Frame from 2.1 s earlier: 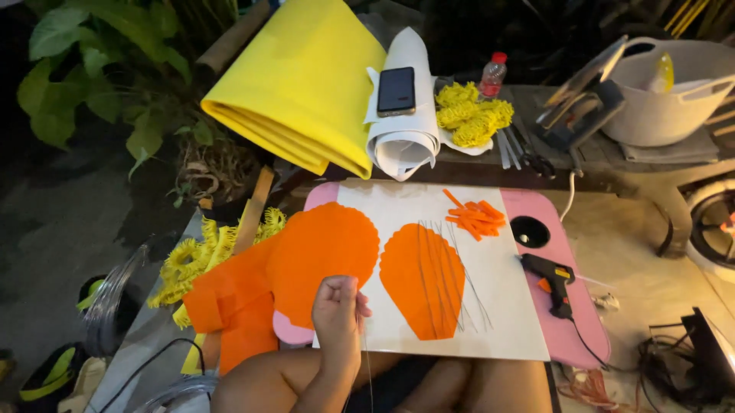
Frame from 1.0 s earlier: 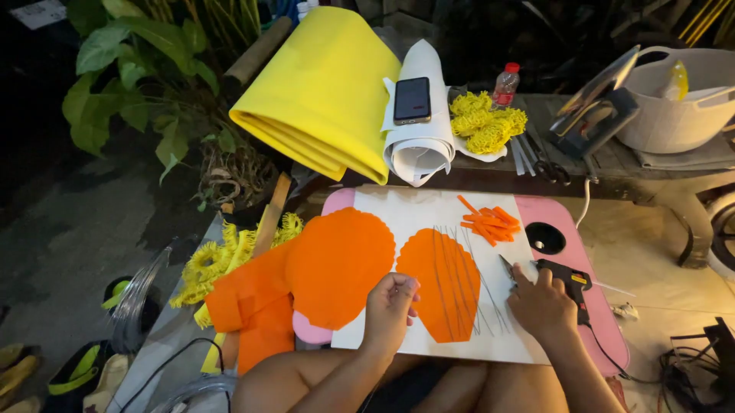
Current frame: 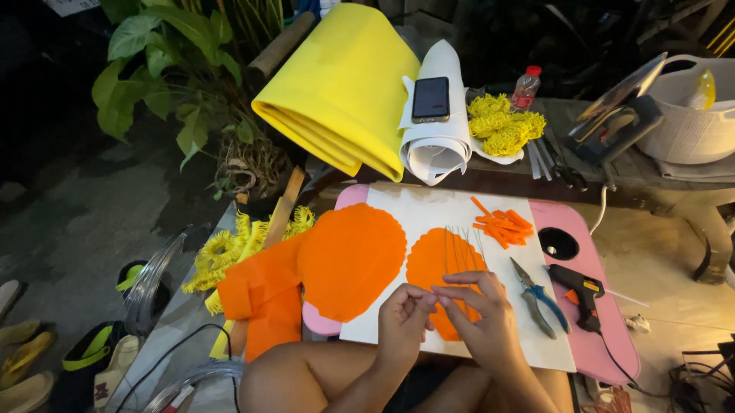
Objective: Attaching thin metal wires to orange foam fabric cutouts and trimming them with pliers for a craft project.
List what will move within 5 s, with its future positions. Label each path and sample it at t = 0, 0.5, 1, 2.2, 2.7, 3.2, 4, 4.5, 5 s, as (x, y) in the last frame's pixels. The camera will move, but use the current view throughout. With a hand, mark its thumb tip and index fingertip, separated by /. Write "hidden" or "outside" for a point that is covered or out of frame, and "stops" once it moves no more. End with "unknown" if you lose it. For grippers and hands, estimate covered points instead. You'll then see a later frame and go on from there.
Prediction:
thin metal wire strands: (434, 301) (440, 310) (426, 331) (422, 332) (426, 332) (420, 333) (420, 343) (428, 359) (435, 358)
left hand: (432, 298)/(431, 301) (436, 317)/(435, 316) (414, 350)/(420, 343) (417, 339)/(417, 342) (418, 347)/(419, 349) (405, 362)/(406, 357) (409, 363)/(409, 358) (412, 384)/(418, 376) (422, 375)/(424, 374)
right hand: (443, 305)/(439, 295) (446, 298)/(442, 303) (448, 303)/(434, 300) (425, 327)/(424, 327) (438, 324)/(437, 325) (418, 339)/(413, 340) (436, 326)/(429, 329) (440, 333)/(439, 335) (452, 337)/(453, 337)

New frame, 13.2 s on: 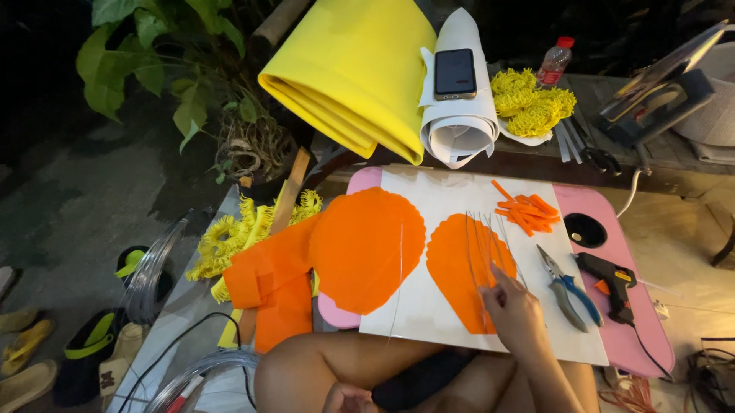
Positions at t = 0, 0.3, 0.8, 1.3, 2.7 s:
blue-handled needle-nose pliers: (562, 281) (562, 281) (562, 281) (562, 281) (419, 371)
thin metal wire strands: (397, 301) (398, 298) (399, 302) (405, 305) (395, 332)
left hand: (368, 397)/(364, 400) (366, 402)/(364, 393) (372, 405)/(364, 397) (375, 399)/(373, 401) (394, 347)/(392, 343)
right hand: (486, 293)/(495, 272) (471, 291)/(473, 269) (467, 291)/(471, 272) (519, 285)/(524, 274) (435, 412)/(410, 378)

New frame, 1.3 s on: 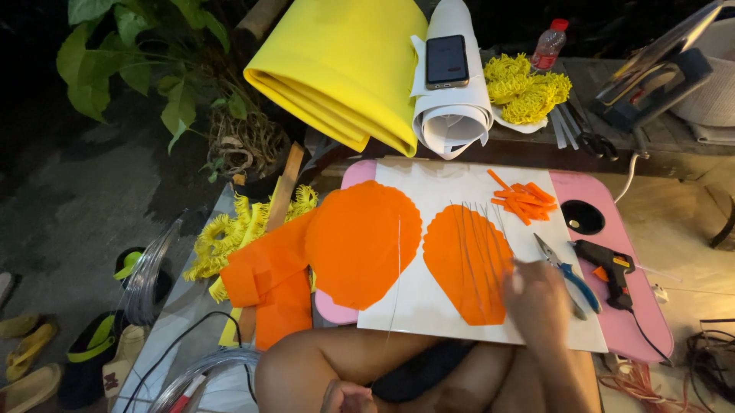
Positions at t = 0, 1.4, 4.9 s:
blue-handled needle-nose pliers: (560, 268) (409, 365) (453, 394)
thin metal wire strands: (396, 298) (384, 329) hidden
left hand: (369, 393)/(366, 396) (383, 344)/(381, 340) unknown
right hand: (509, 275)/(514, 265) (427, 405)/(403, 372) (446, 397)/(447, 382)

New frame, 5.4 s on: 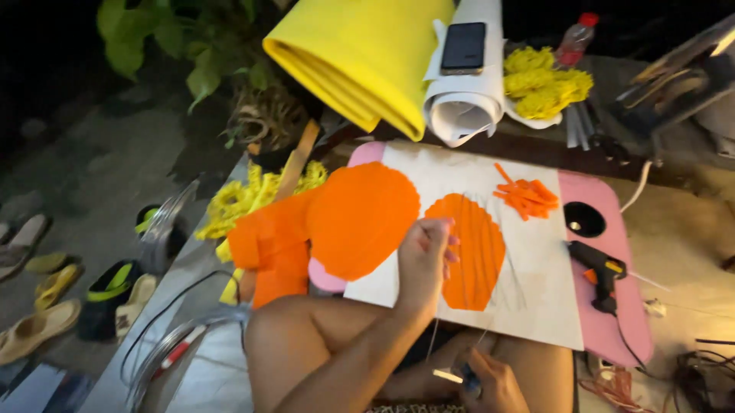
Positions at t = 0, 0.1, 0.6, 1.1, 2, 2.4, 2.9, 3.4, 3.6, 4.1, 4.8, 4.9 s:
blue-handled needle-nose pliers: (465, 380) (465, 389) (442, 383) (448, 402) (525, 274) (518, 271) (508, 270) (495, 267) (484, 268) (474, 251) (553, 257) (554, 257)
thin metal wire strands: (438, 315) (454, 307) (457, 281) (415, 276) (390, 274) (388, 274) (386, 274) (384, 276) (386, 277) (393, 280) (422, 275) (419, 274)
left hand: (443, 227)/(449, 226) (466, 238)/(472, 236) (461, 250)/(465, 248) (412, 231)/(415, 229) (379, 232)/(384, 229) (377, 233)/(381, 230) (375, 233)/(380, 231) (373, 235)/(377, 233) (376, 236)/(379, 232) (384, 240)/(388, 237) (419, 237)/(424, 234) (415, 236)/(421, 234)
right hand: (466, 387)/(460, 365) (464, 378)/(459, 380) (454, 380)/(444, 367) (452, 401)/(433, 402) (527, 294)/(520, 288) (520, 292)/(515, 286) (513, 292)/(506, 286) (492, 282)/(501, 292) (491, 289)/(487, 288) (474, 275)/(471, 264) (545, 276)/(565, 253) (545, 275)/(566, 252)

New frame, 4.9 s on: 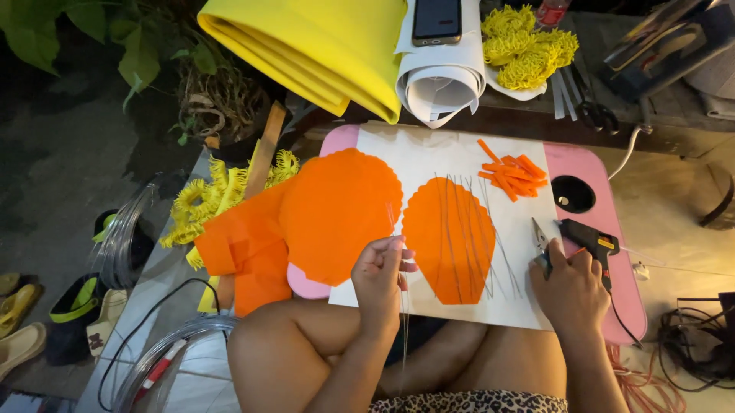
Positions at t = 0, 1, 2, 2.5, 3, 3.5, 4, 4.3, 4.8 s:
blue-handled needle-nose pliers: (544, 252) (544, 267) stops
thin metal wire strands: (403, 287) (458, 270) (466, 270) (467, 270) (461, 277) (457, 273) (458, 280) (441, 265) (418, 283)
left hand: (396, 246)/(402, 241) (450, 279)/(457, 273) (456, 282)/(466, 273) (458, 283)/(465, 273) (451, 294)/(459, 284) (448, 292)/(454, 282) (454, 300)/(459, 288) (437, 273)/(441, 267) (417, 245)/(422, 238)
right hand: (534, 268)/(555, 242) (464, 244)/(458, 237) (476, 245)/(475, 240) (480, 253)/(484, 246) (476, 246)/(478, 240) (468, 246)/(460, 243) (469, 246)/(463, 246) (457, 259)/(445, 252) (422, 303)/(419, 299)

